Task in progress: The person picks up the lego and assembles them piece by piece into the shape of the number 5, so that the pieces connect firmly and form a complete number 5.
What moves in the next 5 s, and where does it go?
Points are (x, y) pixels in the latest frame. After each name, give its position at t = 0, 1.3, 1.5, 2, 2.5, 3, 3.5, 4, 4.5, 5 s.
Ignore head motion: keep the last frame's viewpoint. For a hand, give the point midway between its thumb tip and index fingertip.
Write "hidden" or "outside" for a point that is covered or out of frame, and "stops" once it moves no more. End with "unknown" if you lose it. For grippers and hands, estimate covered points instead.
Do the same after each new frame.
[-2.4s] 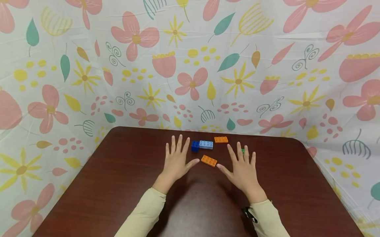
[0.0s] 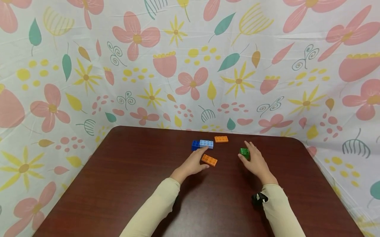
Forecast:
green square lego brick: (245, 153) (245, 153) (245, 154) (244, 153) (244, 154) (243, 153) (241, 152) (237, 150) (233, 151) (226, 154)
left hand: (215, 156) (213, 157) (212, 158) (212, 160) (211, 159) (211, 159) (210, 158) (209, 159) (208, 161) (206, 164)
right hand: (248, 149) (252, 151) (252, 152) (252, 152) (252, 152) (251, 152) (249, 150) (245, 150) (241, 150) (234, 153)

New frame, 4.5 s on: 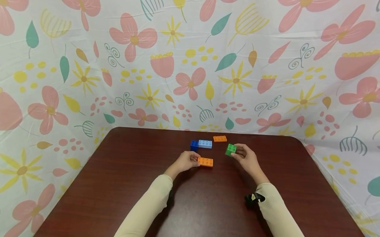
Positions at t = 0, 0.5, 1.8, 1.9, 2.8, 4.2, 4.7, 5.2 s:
flat orange lego plate: (205, 162) (203, 165) (201, 172) stops
green square lego brick: (231, 150) (224, 153) (214, 162) (213, 162) (206, 168) stops
left hand: (206, 161) (205, 164) (202, 172) stops
right hand: (239, 150) (232, 153) (222, 162) (221, 162) (213, 168) stops

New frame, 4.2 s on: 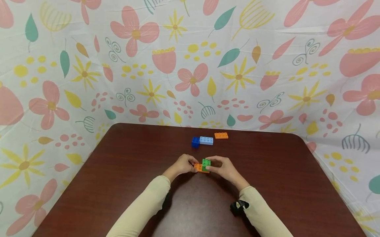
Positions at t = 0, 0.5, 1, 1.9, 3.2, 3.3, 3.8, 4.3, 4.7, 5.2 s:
left hand: (204, 168) (204, 168) (204, 168) (204, 165) (202, 139) (202, 140) (202, 143) (201, 143) (199, 142) (200, 138)

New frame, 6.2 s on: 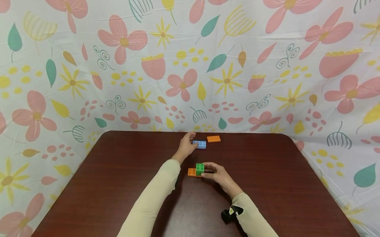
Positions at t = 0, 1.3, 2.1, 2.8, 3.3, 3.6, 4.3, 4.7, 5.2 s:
light blue long lego brick: (200, 145) (201, 145) (202, 146) (203, 145) (203, 144) (202, 144) (198, 148) (195, 150) (192, 152)
left hand: (203, 138) (207, 143) (206, 146) (208, 144) (208, 144) (207, 144) (202, 148) (199, 150) (197, 153)

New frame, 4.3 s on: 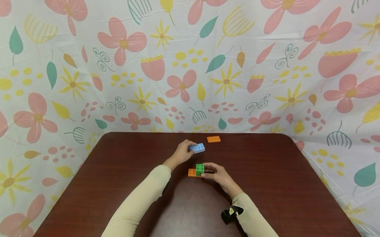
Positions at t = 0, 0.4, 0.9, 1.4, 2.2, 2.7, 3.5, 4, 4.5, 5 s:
light blue long lego brick: (198, 148) (195, 151) (192, 153) (188, 158) (188, 162) (190, 161) (194, 165) (196, 165) stops
left hand: (202, 148) (199, 151) (197, 153) (193, 158) (193, 162) (195, 163) (200, 167) (202, 167) stops

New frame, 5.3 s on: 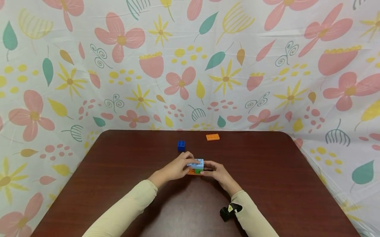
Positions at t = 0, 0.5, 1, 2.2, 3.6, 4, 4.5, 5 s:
left hand: (202, 166) (202, 166) (202, 165) (203, 165) (187, 142) stops

